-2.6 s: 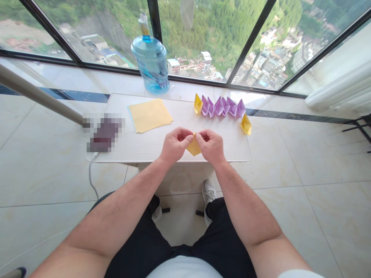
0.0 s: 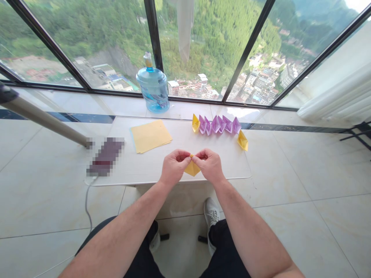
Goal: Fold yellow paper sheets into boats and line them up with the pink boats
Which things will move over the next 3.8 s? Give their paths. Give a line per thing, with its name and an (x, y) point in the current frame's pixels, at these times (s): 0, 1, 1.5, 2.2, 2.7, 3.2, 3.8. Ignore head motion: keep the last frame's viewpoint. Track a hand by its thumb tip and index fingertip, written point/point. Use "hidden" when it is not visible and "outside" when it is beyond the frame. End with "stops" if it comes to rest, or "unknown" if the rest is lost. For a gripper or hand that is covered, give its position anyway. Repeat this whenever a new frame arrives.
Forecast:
folded yellow paper: (192, 167) (190, 167) (188, 156) (192, 162) (191, 161) (199, 169) (187, 148)
left hand: (193, 157)/(190, 156) (191, 158)/(189, 159) (183, 153)/(185, 154) (186, 154)/(183, 156) (185, 153)/(182, 156) (194, 168)/(190, 169) (186, 154)/(184, 156)
right hand: (193, 157)/(195, 159) (192, 161)/(193, 161) (194, 160)/(193, 157) (195, 153)/(196, 157) (193, 157)/(195, 159) (200, 163)/(204, 165) (193, 158)/(191, 146)

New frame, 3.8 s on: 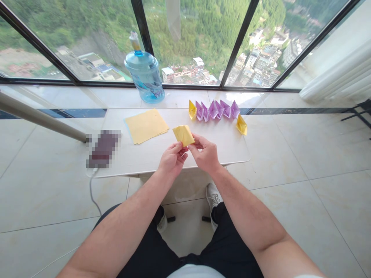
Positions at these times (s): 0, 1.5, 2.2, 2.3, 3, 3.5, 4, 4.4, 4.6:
folded yellow paper: (184, 135) (188, 137) (182, 143) (181, 142) (184, 146) (184, 145) (184, 147) stops
left hand: (183, 141)/(182, 144) (187, 144)/(184, 148) (186, 142)/(183, 140) (185, 141)/(183, 141) (190, 146)/(188, 146) (191, 145)/(189, 145) (191, 146)/(189, 147) (193, 146)/(189, 147) (194, 147)/(189, 147)
right hand: (190, 145)/(187, 133) (190, 140)/(192, 144) (188, 145)/(190, 148) (192, 142)/(193, 142) (191, 145)/(191, 144) (189, 146)/(192, 145) (189, 147)/(190, 145) (189, 145)/(189, 140) (190, 143)/(191, 144)

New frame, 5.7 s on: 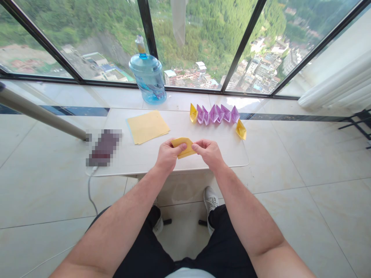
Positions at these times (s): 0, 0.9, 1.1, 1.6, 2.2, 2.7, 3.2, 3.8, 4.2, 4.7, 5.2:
folded yellow paper: (184, 147) (189, 156) stops
left hand: (188, 145)/(184, 143) (182, 159)/(186, 159) (183, 161)/(185, 160) (182, 157)/(184, 158) (180, 153)/(184, 153) (181, 154)/(182, 157) (181, 154)/(178, 156) (182, 153)/(178, 153) (183, 160)/(188, 157) (181, 166)/(191, 156) (187, 172)/(189, 155)
right hand: (192, 145)/(192, 147) (198, 159)/(191, 158) (196, 158)/(193, 159) (197, 154)/(196, 157) (198, 152)/(195, 151) (199, 152)/(195, 153) (195, 152)/(196, 154) (195, 152)/(198, 153) (194, 152)/(198, 153) (196, 153)/(199, 151) (201, 149)/(201, 150)

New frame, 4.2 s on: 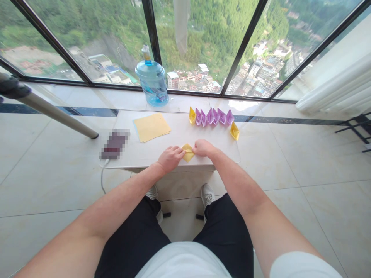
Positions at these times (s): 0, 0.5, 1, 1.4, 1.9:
left hand: (182, 157)/(186, 154) (180, 162)/(189, 153) (185, 167)/(187, 152) (184, 162)/(185, 150) (180, 152)/(181, 152)

